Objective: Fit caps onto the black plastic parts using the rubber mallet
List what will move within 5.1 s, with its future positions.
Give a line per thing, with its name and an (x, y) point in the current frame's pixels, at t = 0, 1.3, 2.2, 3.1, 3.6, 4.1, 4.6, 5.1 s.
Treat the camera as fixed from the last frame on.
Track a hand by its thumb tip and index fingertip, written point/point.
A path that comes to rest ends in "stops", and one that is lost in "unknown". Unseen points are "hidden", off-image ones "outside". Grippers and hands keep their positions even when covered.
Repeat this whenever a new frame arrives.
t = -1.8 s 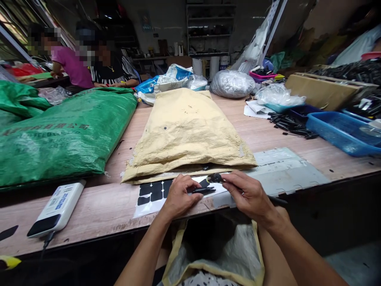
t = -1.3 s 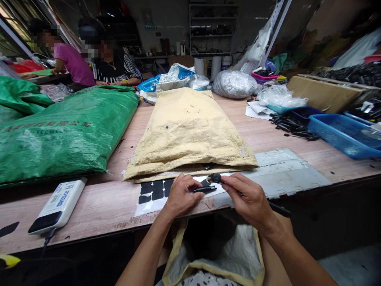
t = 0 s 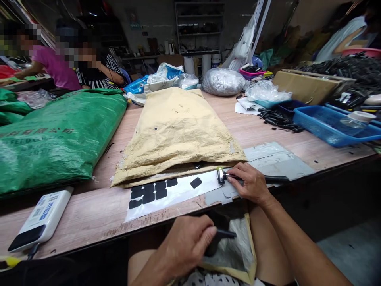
small mallet with yellow face and black handle: (249, 178) (248, 178) (224, 187) (244, 179) stops
black plastic part: hidden (200, 166) (190, 190) (191, 189) (192, 187) (199, 198) hidden hidden
left hand: (213, 226)/(210, 236) (201, 170)/(198, 169) (192, 193)/(191, 189) (192, 190)/(193, 189) (191, 186)/(192, 191) (198, 199)/(199, 203) (207, 245)/(207, 242) (202, 174)/(204, 177)
right hand: (230, 177)/(228, 175) (230, 178)/(228, 174) (210, 185)/(201, 178) (227, 175)/(221, 172) (229, 179)/(223, 175) stops

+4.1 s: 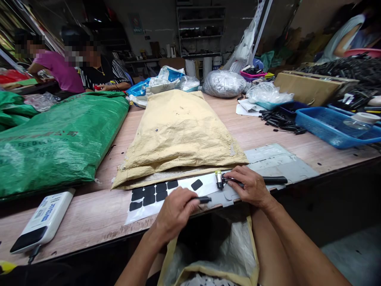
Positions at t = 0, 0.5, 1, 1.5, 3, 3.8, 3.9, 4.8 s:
small mallet with yellow face and black handle: (247, 180) (248, 180) (248, 181) (248, 180) (248, 181) (233, 192) (230, 192) (236, 191)
left hand: (199, 201)/(201, 205) (208, 248)/(209, 245) (204, 176)/(205, 178) (206, 148)/(206, 142) (194, 192)/(196, 187) stops
right hand: (230, 181)/(225, 177) (230, 181)/(226, 177) (231, 181)/(226, 177) (230, 181)/(226, 177) (230, 182)/(226, 177) (218, 184)/(210, 178) (214, 184)/(207, 179) (223, 181)/(218, 175)

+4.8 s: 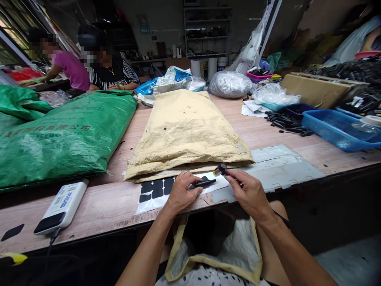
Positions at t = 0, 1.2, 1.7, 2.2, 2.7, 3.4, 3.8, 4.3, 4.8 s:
small mallet with yellow face and black handle: (241, 187) (231, 187) (228, 189) (228, 187) (236, 186) (233, 192) (239, 188) (260, 180) (257, 177)
left hand: (201, 188)/(203, 183) (222, 186)/(214, 180) (217, 188)/(207, 182) (207, 189)/(209, 183) (202, 189)/(202, 183) stops
right hand: (229, 177)/(224, 172) (224, 188)/(222, 171) (217, 190)/(212, 183) (219, 188)/(211, 181) (226, 181)/(220, 175) (218, 185)/(208, 179) (224, 181)/(215, 173) (240, 174)/(231, 172) (208, 191)/(208, 182)

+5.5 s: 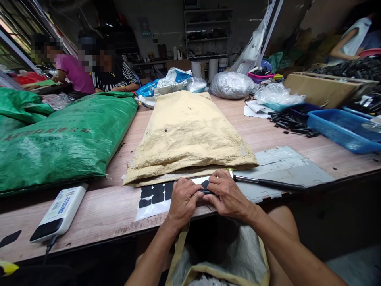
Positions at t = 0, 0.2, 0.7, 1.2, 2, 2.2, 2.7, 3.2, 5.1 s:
small mallet with yellow face and black handle: (263, 182) (263, 182) (263, 182) (263, 182) (239, 194) (241, 192) (245, 191) (250, 188) (250, 174)
left hand: (202, 191)/(205, 193) (202, 191)/(205, 192) (204, 192)/(208, 190) (200, 192)/(204, 191) (198, 193)/(201, 190) (198, 193)/(202, 191) (198, 191)/(202, 188) (198, 188)/(202, 184) (227, 251)/(231, 251)
right hand: (204, 195)/(211, 197) (204, 196)/(211, 195) (206, 196)/(212, 193) (206, 196)/(209, 192) (232, 189)/(223, 178) (231, 194)/(220, 177) (237, 187)/(229, 173) (246, 186)/(239, 175) (242, 177)/(237, 173)

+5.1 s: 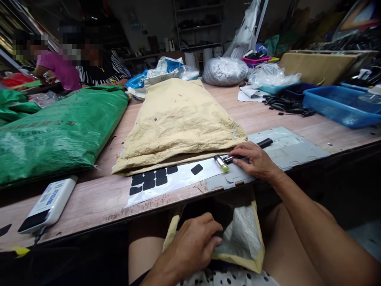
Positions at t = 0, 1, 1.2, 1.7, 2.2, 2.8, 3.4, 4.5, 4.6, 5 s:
small mallet with yellow face and black handle: (242, 154) (242, 155) (241, 155) (240, 154) (219, 173) (226, 175) (242, 158) stops
black plastic part: hidden hidden (182, 159) (191, 176) (193, 178) (192, 178) (191, 173) (224, 230) hidden hidden
left hand: (218, 230)/(222, 230) (184, 151)/(179, 154) (180, 164)/(178, 166) (195, 180)/(194, 175) (194, 181)/(195, 176) (193, 182)/(195, 176) (187, 169)/(187, 182) (222, 233)/(219, 235) (215, 237)/(214, 238) (185, 163)/(187, 166)
right hand: (235, 159)/(229, 155) (235, 159)/(230, 156) (235, 160)/(230, 156) (233, 159)/(228, 157) (216, 171)/(203, 163) (217, 173)/(204, 167) (230, 159)/(226, 157) stops

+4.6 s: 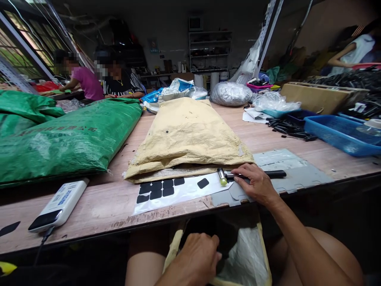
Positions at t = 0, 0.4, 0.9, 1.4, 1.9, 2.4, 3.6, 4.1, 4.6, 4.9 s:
small mallet with yellow face and black handle: (249, 176) (249, 175) (249, 175) (249, 176) (250, 176) (237, 186) (253, 181) stops
black plastic part: hidden hidden (179, 162) (180, 167) (202, 188) (203, 189) (202, 183) (202, 184) (221, 221) hidden
left hand: (219, 258)/(217, 260) (193, 175)/(194, 179) (182, 164)/(179, 161) (180, 172)/(178, 171) (203, 193)/(203, 188) (204, 194)/(204, 188) (198, 178)/(198, 192) (198, 177)/(198, 194) (221, 218)/(216, 227) (222, 263)/(220, 260)
right hand: (236, 177)/(232, 173) (236, 177)/(232, 173) (236, 177)/(232, 174) (236, 177)/(232, 174) (236, 175)/(233, 173) (226, 186)/(214, 177) (236, 179)/(231, 175) stops

